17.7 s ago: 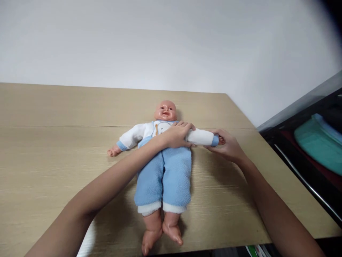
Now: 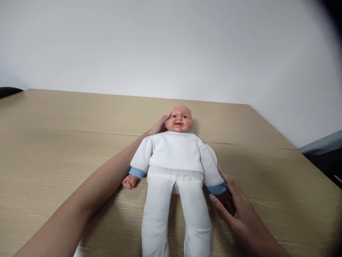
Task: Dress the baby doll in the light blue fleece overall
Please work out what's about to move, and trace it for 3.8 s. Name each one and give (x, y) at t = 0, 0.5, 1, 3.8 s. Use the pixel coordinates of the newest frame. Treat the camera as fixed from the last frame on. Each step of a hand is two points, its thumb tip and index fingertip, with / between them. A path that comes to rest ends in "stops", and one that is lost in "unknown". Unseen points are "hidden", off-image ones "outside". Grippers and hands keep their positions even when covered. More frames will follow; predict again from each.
left hand: (172, 113)/(181, 121) (173, 114)/(179, 119) (174, 114)/(181, 120) outside
right hand: (213, 194)/(217, 167) (212, 195)/(216, 168) (211, 196)/(216, 168) outside

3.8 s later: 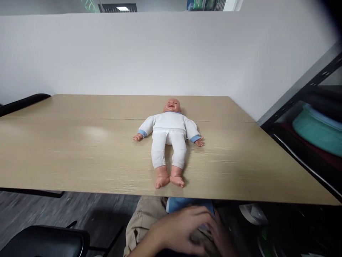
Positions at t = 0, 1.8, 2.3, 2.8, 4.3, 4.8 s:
light blue fleece overall: (188, 206) (205, 238) (213, 236) (203, 215) (172, 132) (171, 127)
left hand: outside/(220, 235) (213, 213)/(216, 204) (214, 233)/(216, 224) (201, 225)/(198, 220) (159, 132)/(159, 130) (157, 138)/(165, 135)
right hand: (206, 221)/(204, 214) (222, 206)/(218, 201) (224, 223)/(223, 220) (220, 237)/(223, 243) (181, 118)/(180, 127) (176, 129)/(169, 129)

